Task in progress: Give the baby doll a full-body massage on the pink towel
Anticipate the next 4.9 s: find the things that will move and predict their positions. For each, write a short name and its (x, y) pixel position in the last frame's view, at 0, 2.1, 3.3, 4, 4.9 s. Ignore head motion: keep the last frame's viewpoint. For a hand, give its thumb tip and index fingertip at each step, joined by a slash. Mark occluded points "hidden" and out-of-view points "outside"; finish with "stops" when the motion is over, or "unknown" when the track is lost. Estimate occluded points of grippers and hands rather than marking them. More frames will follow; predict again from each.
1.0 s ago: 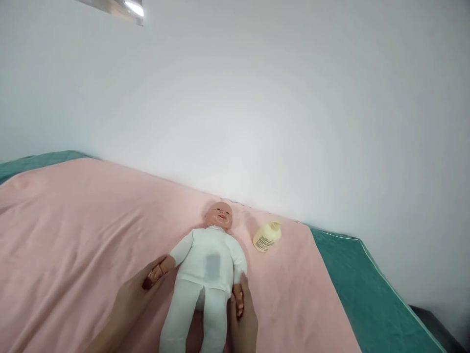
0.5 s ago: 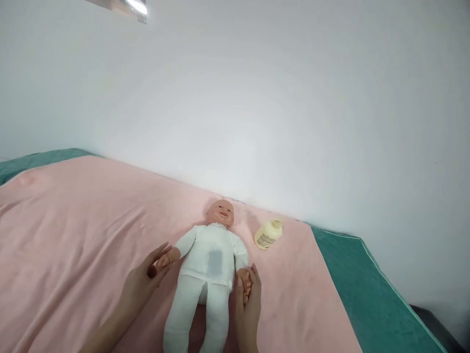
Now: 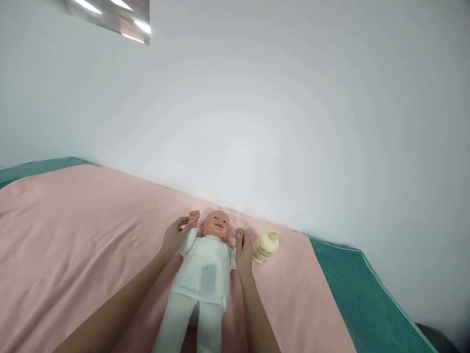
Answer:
left hand: (192, 220)/(192, 220) (133, 245)/(141, 242) (142, 254)/(144, 245) (137, 249)/(143, 241) (135, 248)/(142, 238)
right hand: (239, 233)/(237, 229) (243, 250)/(244, 244) (260, 287)/(261, 287) (263, 287)/(264, 283) (265, 286)/(265, 281)

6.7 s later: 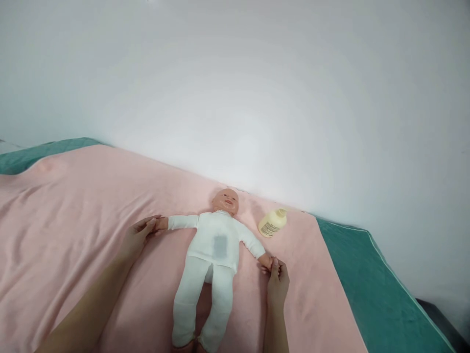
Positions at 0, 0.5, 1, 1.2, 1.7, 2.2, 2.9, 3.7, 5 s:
left hand: (157, 217)/(161, 216) (159, 221)/(159, 213) (157, 219)/(160, 215) (154, 218)/(158, 212) (152, 229)/(143, 218) (150, 348)/(158, 322) outside (190, 278)/(199, 263) outside
right hand: (276, 258)/(270, 260) (270, 257)/(272, 255) (276, 258)/(270, 259) (276, 258)/(273, 256) (273, 259)/(274, 255) (271, 261)/(273, 256) (271, 263)/(275, 256) (231, 263)/(228, 247) (273, 266)/(272, 264)

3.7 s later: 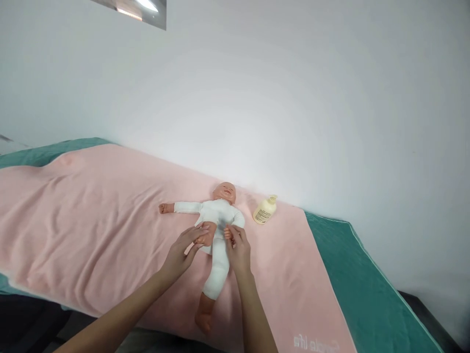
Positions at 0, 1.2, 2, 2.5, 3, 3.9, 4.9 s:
left hand: (199, 242)/(206, 231) (174, 314)/(182, 307) (197, 238)/(196, 228) (176, 305)/(186, 294) (174, 306)/(185, 297) (188, 286)/(197, 276) (189, 257)/(195, 248)
right hand: (231, 235)/(228, 223) (265, 241)/(264, 242) (230, 237)/(228, 226) (270, 241)/(265, 241) (268, 235)/(266, 233) (253, 228)/(256, 223) (243, 231)/(244, 224)

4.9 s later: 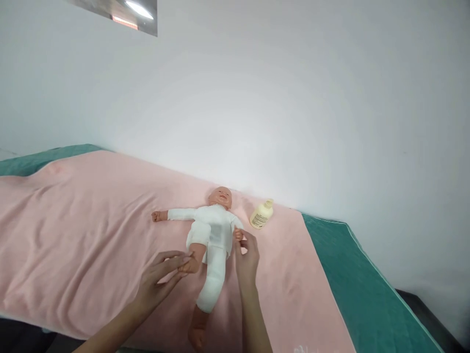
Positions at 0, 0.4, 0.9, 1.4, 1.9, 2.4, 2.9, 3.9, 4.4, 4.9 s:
left hand: (181, 269)/(188, 258) (198, 276)/(204, 266) (170, 338)/(182, 326) (173, 312)/(182, 301) (199, 253)/(203, 246) (176, 323)/(191, 314) (174, 335)/(182, 324) (185, 268)/(191, 256) (171, 329)/(180, 318) (176, 303)/(183, 292)
right hand: (239, 239)/(240, 230) (226, 244)/(223, 235) (264, 245)/(265, 244) (259, 241)/(263, 240) (221, 243)/(217, 232) (263, 238)/(264, 237) (263, 240)/(267, 239) (247, 231)/(251, 225) (264, 242)/(264, 242) (260, 235)/(262, 235)

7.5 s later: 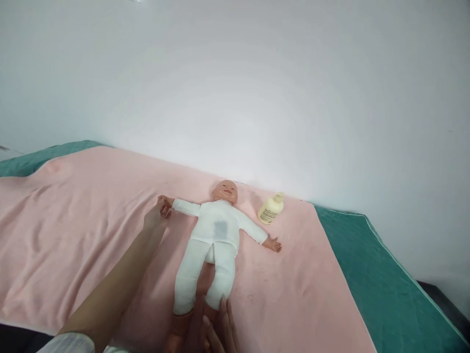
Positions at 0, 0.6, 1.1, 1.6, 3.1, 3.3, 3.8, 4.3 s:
left hand: (166, 199)/(165, 199) (208, 229)/(215, 226) (167, 213)/(161, 204) (166, 214)/(161, 206) unknown
right hand: (208, 335)/(204, 317) (233, 258)/(236, 236) (218, 334)/(219, 306) (220, 324)/(215, 303) (213, 327)/(210, 304) (220, 291)/(218, 269) (211, 301)/(211, 276) (198, 342)/(197, 316)

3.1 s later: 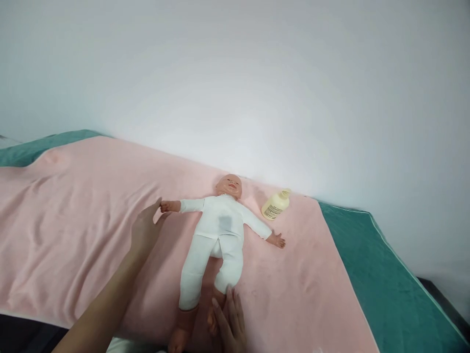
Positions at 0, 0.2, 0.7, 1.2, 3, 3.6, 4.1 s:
right hand: (218, 321)/(215, 300) (225, 287)/(224, 266) (216, 297)/(216, 272) (203, 334)/(201, 309) (224, 326)/(219, 307) (252, 263)/(255, 241) (235, 319)/(232, 301)

